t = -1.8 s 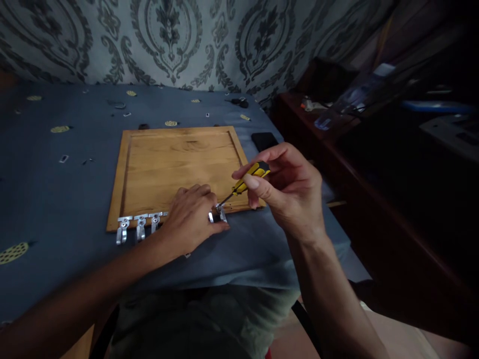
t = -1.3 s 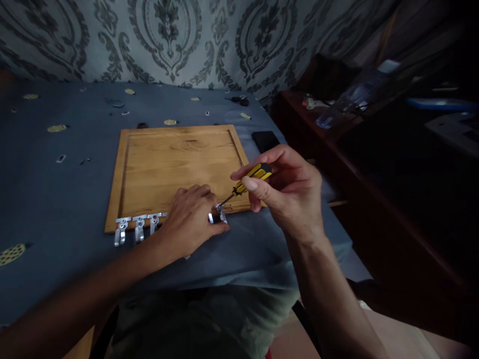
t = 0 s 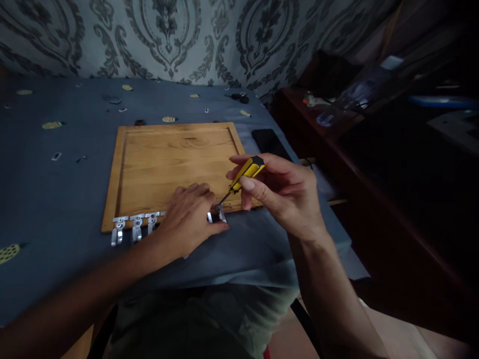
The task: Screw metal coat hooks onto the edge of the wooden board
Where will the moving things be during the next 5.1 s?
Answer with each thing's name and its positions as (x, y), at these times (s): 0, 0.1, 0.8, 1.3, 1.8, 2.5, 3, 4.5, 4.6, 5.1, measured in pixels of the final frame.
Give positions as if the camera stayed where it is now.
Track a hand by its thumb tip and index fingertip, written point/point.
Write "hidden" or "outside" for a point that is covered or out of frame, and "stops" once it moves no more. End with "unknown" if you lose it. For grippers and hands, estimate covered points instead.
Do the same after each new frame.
yellow and black screwdriver: (244, 177) (245, 177) (243, 179) (241, 181) (255, 176) (251, 173) (249, 180) stops
right hand: (235, 181)/(235, 167) (232, 183)/(238, 176) (223, 196)/(235, 183) (220, 194)/(234, 185) (233, 183)/(245, 180) (230, 180)/(241, 178) (221, 187)/(249, 188) (224, 187)/(238, 187) stops

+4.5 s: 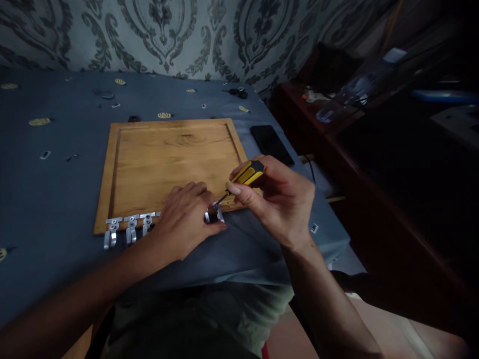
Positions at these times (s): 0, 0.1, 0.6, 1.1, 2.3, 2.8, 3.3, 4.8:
yellow and black screwdriver: (243, 177) (243, 178) (244, 178) (269, 186) (256, 186) (255, 188) (258, 187) (267, 192)
left hand: (221, 223)/(212, 211) (221, 223)/(211, 211) (221, 222)/(212, 211) (220, 224)/(209, 212) (220, 225)/(208, 208) (86, 137)/(83, 135) (102, 115)/(95, 106) (213, 205)/(215, 208)
right hand: (220, 187)/(236, 186) (220, 186)/(234, 185) (220, 187)/(237, 186) (246, 188)/(256, 190) (233, 189)/(242, 193) (244, 187)/(244, 188) (245, 185)/(243, 190) (245, 197)/(253, 198)

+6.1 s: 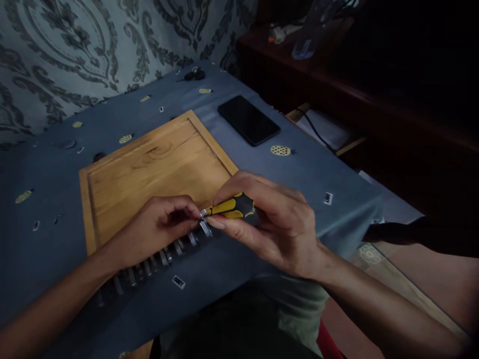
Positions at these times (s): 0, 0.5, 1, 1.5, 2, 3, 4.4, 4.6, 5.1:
yellow and black screwdriver: (230, 207) (233, 206) (232, 205) (239, 200) (241, 198) (239, 197) (222, 203) (219, 199) (214, 202)
left hand: (202, 220)/(201, 225) (209, 219)/(200, 230) (207, 218)/(201, 233) (210, 216)/(200, 227) (209, 213)/(203, 223) (209, 236)/(202, 216) stops
right hand: (205, 222)/(214, 211) (206, 220)/(214, 210) (208, 219)/(215, 209) (215, 216)/(223, 206) (222, 212)/(225, 205) (217, 220)/(227, 210) (201, 215)/(206, 211) (199, 207)/(205, 208) (192, 209)/(201, 215)

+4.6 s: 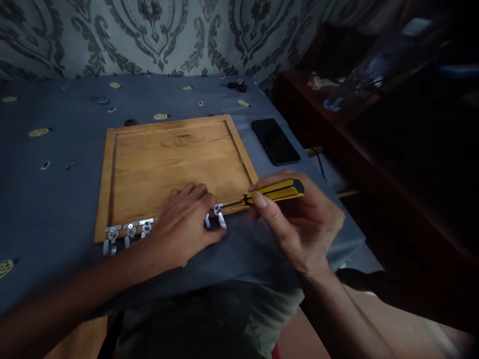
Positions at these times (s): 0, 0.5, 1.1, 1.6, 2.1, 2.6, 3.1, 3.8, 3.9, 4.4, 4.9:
yellow and black screwdriver: (272, 192) (270, 192) (245, 182) (238, 182) (243, 187) (241, 200) (241, 201) (235, 203) (233, 206) (232, 207) (232, 200)
right hand: (247, 194)/(253, 197) (242, 194)/(251, 200) (233, 188)/(237, 171) (227, 186)/(233, 166) (233, 197)/(241, 170) (223, 207)/(240, 181) (221, 202)/(250, 184) (239, 204)/(233, 175) (232, 205)/(234, 184) (233, 204)/(237, 186) (219, 202)/(236, 188)

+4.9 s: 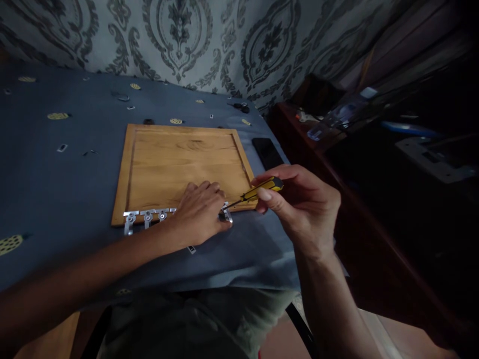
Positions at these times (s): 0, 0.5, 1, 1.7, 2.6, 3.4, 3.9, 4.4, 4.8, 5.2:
yellow and black screwdriver: (259, 189) (262, 185) (260, 186) (272, 188) (261, 186) (257, 186) (259, 189) (258, 188) (261, 189) (269, 183)
right hand: (253, 188)/(259, 182) (258, 178)/(263, 175) (256, 180)/(261, 176) (258, 181)/(277, 186) (249, 181)/(253, 176) (259, 184)/(249, 172) (254, 184)/(252, 177) (248, 182)/(250, 186) (259, 177)/(256, 184) (271, 170)/(262, 178)

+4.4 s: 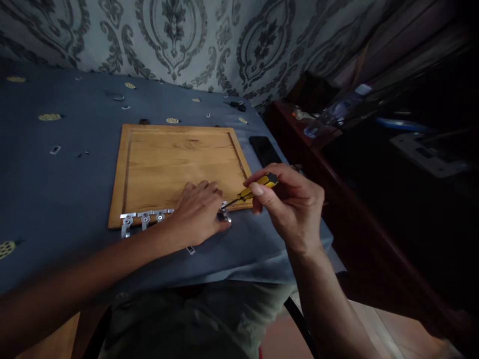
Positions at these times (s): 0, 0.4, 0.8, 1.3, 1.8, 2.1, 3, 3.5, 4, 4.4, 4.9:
yellow and black screwdriver: (255, 187) (259, 188) (267, 182) (267, 184) (261, 185) (258, 185) (256, 184) (273, 184) (280, 186) (267, 186) (259, 190)
right hand: (245, 181)/(247, 185) (256, 176)/(253, 182) (268, 169)/(260, 177) (271, 168)/(262, 176) (256, 174)/(256, 179) (249, 176)/(253, 180) (240, 181)/(257, 189) (273, 174)/(270, 186) (286, 176)/(276, 184) (271, 176)/(266, 186) (247, 182)/(259, 194)

